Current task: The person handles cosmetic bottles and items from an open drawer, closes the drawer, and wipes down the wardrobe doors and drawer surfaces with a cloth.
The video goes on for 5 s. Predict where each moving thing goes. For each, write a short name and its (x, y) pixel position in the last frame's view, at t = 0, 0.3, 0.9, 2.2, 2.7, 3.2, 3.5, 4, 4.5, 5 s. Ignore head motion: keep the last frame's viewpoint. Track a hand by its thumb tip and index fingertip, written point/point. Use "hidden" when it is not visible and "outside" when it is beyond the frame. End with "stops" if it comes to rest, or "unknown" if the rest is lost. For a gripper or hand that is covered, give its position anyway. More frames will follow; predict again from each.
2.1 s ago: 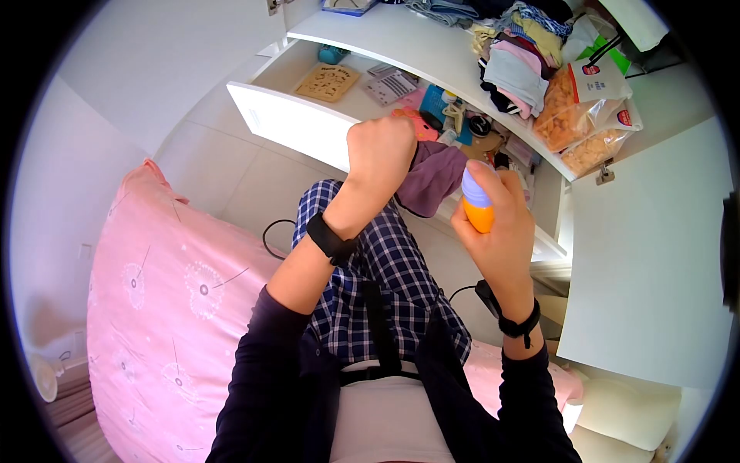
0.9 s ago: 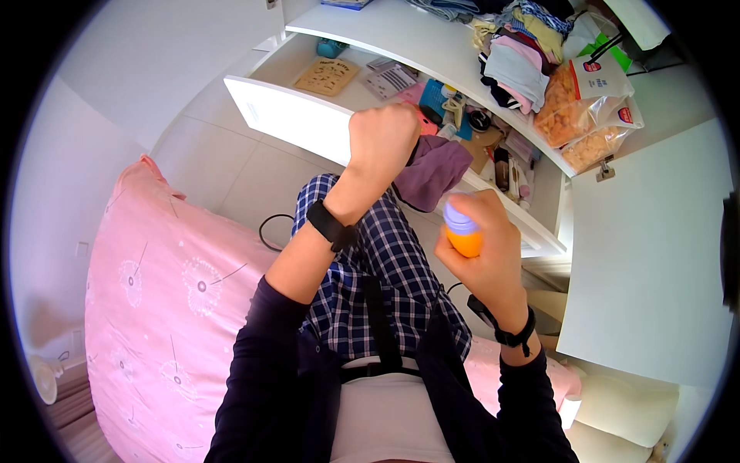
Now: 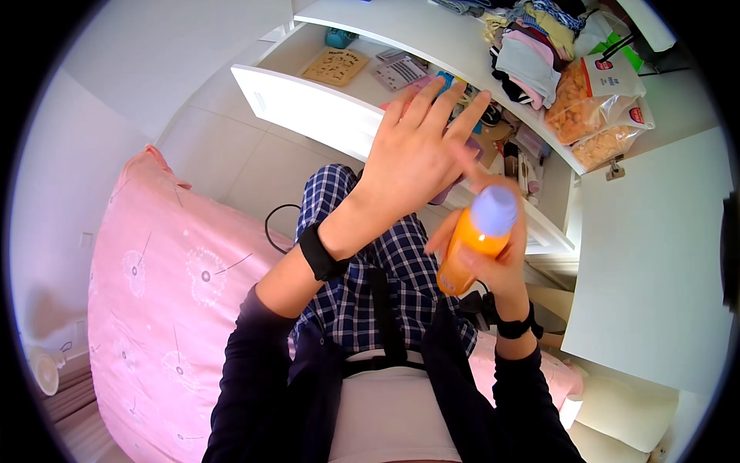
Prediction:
orange spray bottle with lilac cap: (476, 241) (459, 254) (482, 260) (433, 57) (323, 45) (305, 70) (311, 64) (311, 64) (311, 64) hidden
purple cloth: (445, 192) (445, 192) (445, 192) (445, 192) (445, 192) (445, 192) (445, 192) (454, 130) (486, 205) (504, 131)
white drawer with gold knob: (387, 137) (387, 137) (387, 137) (353, 112) (329, 95) (336, 97) (360, 115) (411, 131) (434, 117) (438, 98)
left hand: (471, 151)/(486, 97) (476, 161)/(497, 106) (463, 181)/(470, 156) (346, 92)/(344, 83) (346, 108)/(348, 102) (347, 108)/(350, 103) (357, 116)/(344, 89) (409, 151)/(396, 114) (417, 121)/(416, 81) (431, 102)/(415, 72)
right hand: (449, 257)/(460, 189) (436, 270)/(441, 200) (471, 274)/(477, 208) (437, 110)/(440, 47) (312, 54)/(322, 39) (297, 79)/(305, 65) (352, 80)/(351, 63) (450, 155)/(440, 132) (494, 232)/(499, 218) (516, 162)/(521, 168)

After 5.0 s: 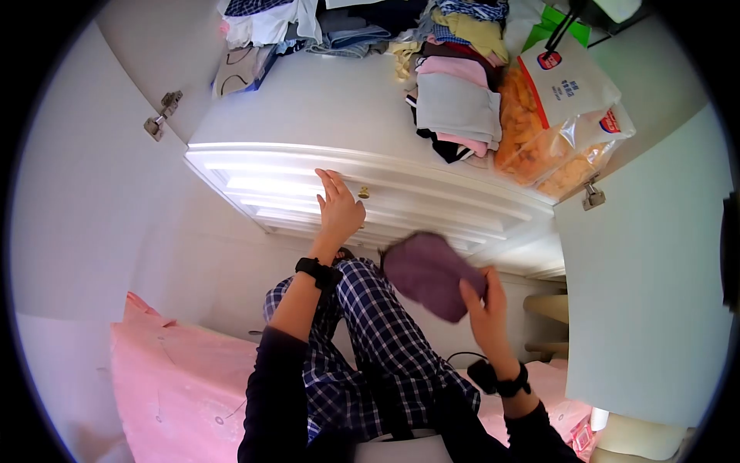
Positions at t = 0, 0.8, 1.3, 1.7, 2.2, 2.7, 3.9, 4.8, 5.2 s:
purple cloth: (431, 274) (281, 287) (390, 370) (443, 450) (434, 412) (416, 418) (416, 244) (462, 199) (443, 197)
left hand: (358, 199)/(329, 170) (278, 220)/(272, 185) (384, 385)/(373, 335) (426, 458)/(444, 438) (425, 432)/(398, 429) (429, 423)/(418, 406) (358, 210)/(361, 188) (354, 213)/(358, 194) (366, 196)/(363, 195)
right hand: (461, 282)/(469, 282) (277, 234)/(276, 222) (383, 341)/(387, 295) outside/(462, 422) outside outside (417, 232)/(430, 203) (466, 196)/(473, 171) (445, 193)/(446, 169)

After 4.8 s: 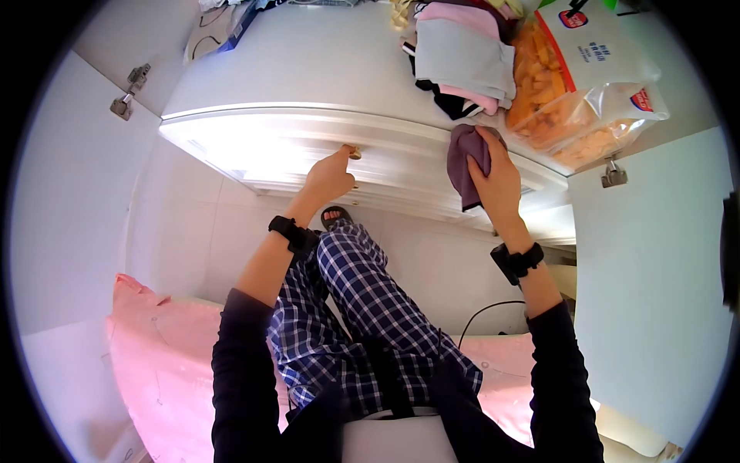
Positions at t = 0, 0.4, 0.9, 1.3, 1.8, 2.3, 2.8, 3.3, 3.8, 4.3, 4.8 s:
purple cloth: (469, 162) (446, 158) (388, 188) (371, 187) (387, 207) (430, 295) (510, 438) outside outside outside (317, 432)
white panelled wardrobe door: (72, 197) (72, 197) (72, 197) (72, 197) (72, 197) (72, 197) (72, 197) (72, 197) (72, 197) (72, 197) (56, 241)
left hand: (345, 176)/(350, 154) (359, 156)/(356, 154) (355, 144)/(359, 146) (342, 166)/(350, 158) (349, 190)/(349, 182) (456, 287)/(483, 245) (498, 427)/(500, 412) outside unknown
right hand: (474, 159)/(484, 131) (450, 154)/(452, 127) (382, 193)/(372, 182) (338, 189)/(335, 182) (396, 201)/(387, 190) (438, 264)/(441, 236) (522, 449)/(580, 414) outside/(540, 462) outside outside/(301, 448) (319, 430)/(284, 408)

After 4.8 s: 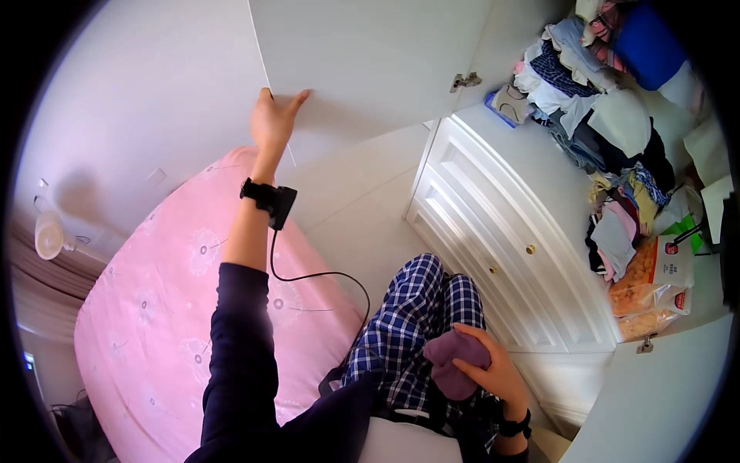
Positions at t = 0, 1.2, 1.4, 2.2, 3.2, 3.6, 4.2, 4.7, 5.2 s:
purple cloth: (456, 362) (520, 249) (521, 253) (514, 312) (654, 114) (566, 180) (537, 67) (502, 138) (600, 323)
white panelled wardrobe door: (364, 64) (537, 141) (532, 143) (573, 132) (630, 99) stops
left hand: (308, 93)/(277, 106) (477, 263)/(481, 252) (486, 268)/(488, 263) (523, 296)/(560, 269) (507, 263)/(520, 263) (488, 265)/(499, 262) (520, 218)/(534, 193) (470, 250)/(471, 245) (500, 328)/(517, 317)
right hand: (456, 363)/(457, 326) (500, 242)/(529, 223) (506, 248)/(529, 227) (525, 293)/(523, 271) (644, 123)/(653, 95) (557, 188)/(546, 167) (529, 80)/(516, 58) (494, 144)/(485, 132) (593, 339)/(610, 312)

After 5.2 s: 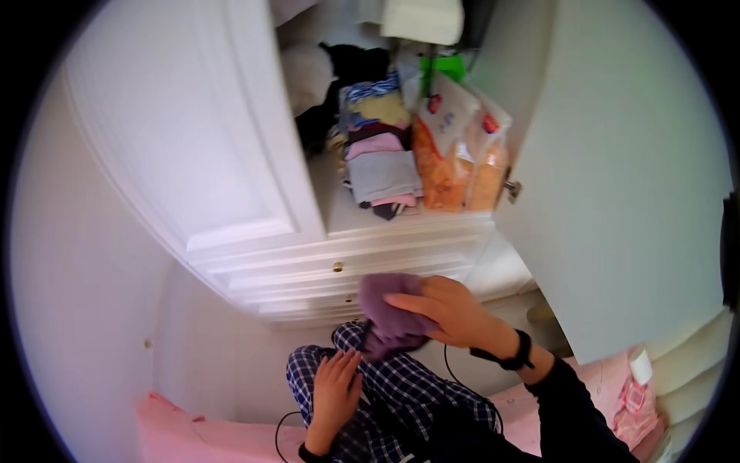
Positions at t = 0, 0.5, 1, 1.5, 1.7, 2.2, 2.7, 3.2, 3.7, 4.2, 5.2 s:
purple cloth: (393, 310) (665, 346) (608, 366) (466, 330) (409, 309) (405, 204) (343, 178) (346, 222) (316, 147) (319, 164) (288, 127)
white panelled wardrobe door: (624, 174) (640, 190) (648, 150) (464, 117) (433, 101) (455, 85) (421, 88) (400, 83) (410, 70) (399, 159) (399, 159)
left hand: (358, 375)/(359, 355) (487, 373)/(502, 359) (526, 390)/(548, 356) (381, 313)/(402, 304) (346, 291)/(356, 307) (381, 301)/(365, 290) (364, 286)/(345, 282) (342, 258)/(337, 227) (316, 185)/(317, 148) (320, 196)/(318, 163) (310, 205)/(282, 175)
right hand: (412, 320)/(385, 297) (674, 364)/(680, 350) (632, 340)/(618, 325) (462, 344)/(473, 295) (421, 317)/(426, 271) (370, 237)/(389, 199) (333, 206)/(314, 174) (345, 253)/(323, 241) (318, 172)/(304, 160) (325, 191)/(317, 179) (294, 147)/(267, 134)

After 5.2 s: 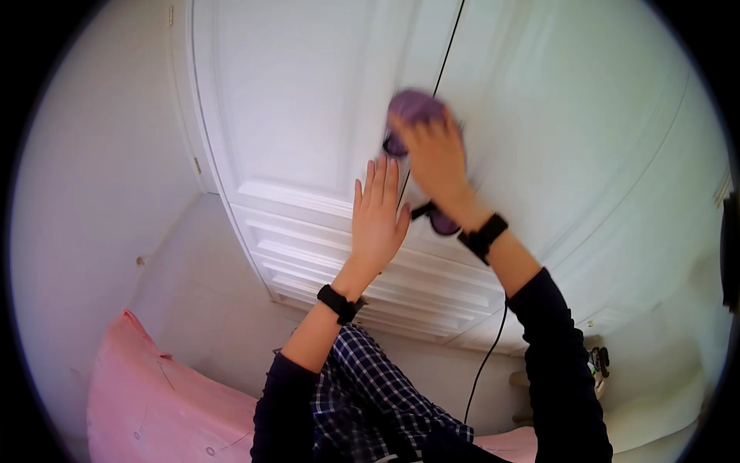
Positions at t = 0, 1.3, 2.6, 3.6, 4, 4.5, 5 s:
purple cloth: (419, 119) (407, 328) (369, 315) (386, 279) (381, 281) (379, 283) (377, 314)
white drawer with gold knob: (382, 266) (382, 266) (382, 266) (382, 266) (382, 266) (382, 263) (381, 286)
left hand: (404, 205)/(393, 163) (403, 343)/(390, 313) (361, 323)/(360, 320) (384, 270)/(379, 270) (378, 270)/(375, 268) (378, 272)/(375, 270) (375, 311)/(373, 307)
right hand: (415, 141)/(395, 115) (424, 327)/(406, 317) (379, 316)/(374, 301) (384, 281)/(384, 269) (382, 280)/(382, 268) (381, 281)/(382, 269) (382, 321)/(377, 305)

